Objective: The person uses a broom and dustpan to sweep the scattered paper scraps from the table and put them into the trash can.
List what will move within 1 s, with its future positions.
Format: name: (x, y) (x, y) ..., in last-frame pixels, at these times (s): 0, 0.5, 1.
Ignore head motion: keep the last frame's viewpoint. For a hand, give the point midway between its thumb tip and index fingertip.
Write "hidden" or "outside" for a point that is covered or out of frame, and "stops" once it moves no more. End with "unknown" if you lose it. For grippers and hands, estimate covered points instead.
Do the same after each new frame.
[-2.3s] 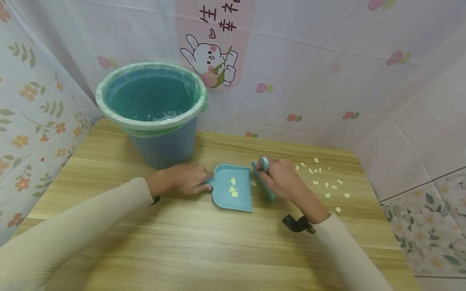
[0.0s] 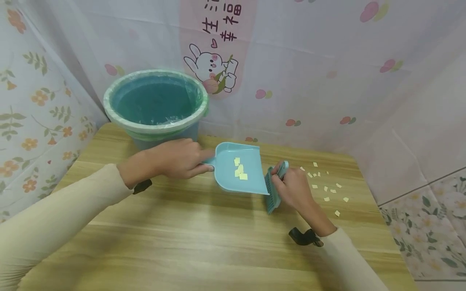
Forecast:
light blue dustpan: (239, 168) (245, 145) (219, 112)
bunch of yellow paper scraps: (240, 170) (248, 148) (221, 115)
left hand: (211, 168) (211, 145) (184, 117)

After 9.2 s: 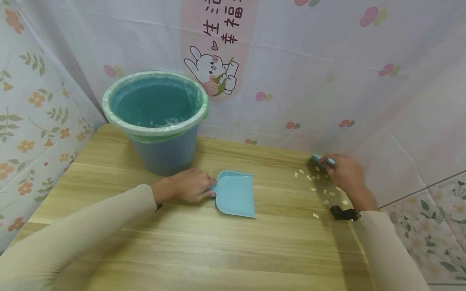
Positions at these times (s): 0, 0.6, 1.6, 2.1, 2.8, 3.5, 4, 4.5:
small blue hand broom: (322, 162) (294, 172) (303, 193) (287, 191) (280, 192) (257, 186) (247, 184) (269, 181)
bunch of yellow paper scraps: (309, 175) (297, 181) (285, 201) (275, 198) (270, 198) (250, 197) (236, 195) (235, 195)
right hand: (325, 164) (300, 176) (301, 189) (288, 185) (279, 185) (255, 180) (248, 174) (269, 174)

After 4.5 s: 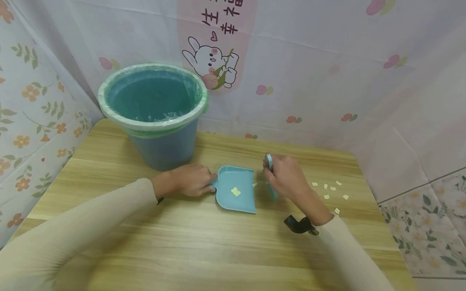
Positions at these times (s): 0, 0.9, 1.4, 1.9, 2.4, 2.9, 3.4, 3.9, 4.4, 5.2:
small blue hand broom: (270, 176) (256, 177) (262, 177) (254, 181) (257, 180) (263, 182) (265, 170) (264, 180) (252, 178) (271, 182)
right hand: (270, 170) (258, 165) (264, 167) (253, 175) (261, 168) (263, 173) (267, 161) (263, 173) (252, 170) (277, 169)

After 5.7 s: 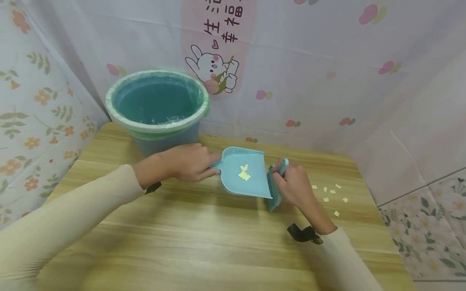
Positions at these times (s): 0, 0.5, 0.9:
light blue dustpan: (243, 172) (252, 156) (233, 120)
bunch of yellow paper scraps: (244, 173) (253, 157) (234, 123)
left hand: (218, 171) (219, 154) (195, 122)

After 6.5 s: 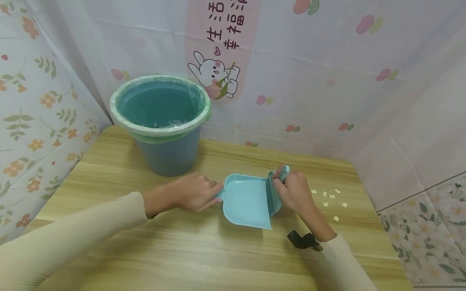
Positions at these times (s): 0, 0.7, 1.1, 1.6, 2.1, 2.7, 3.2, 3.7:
small blue hand broom: (275, 192) (273, 192) (273, 192) (282, 189) (326, 194) (359, 202) (327, 201) (293, 192)
bunch of yellow paper scraps: (331, 200) (331, 200) (331, 200) (331, 200) (331, 200) (331, 200) (316, 200) (285, 199)
right hand: (278, 178) (279, 178) (278, 179) (290, 177) (331, 181) (364, 196) (326, 189) (294, 181)

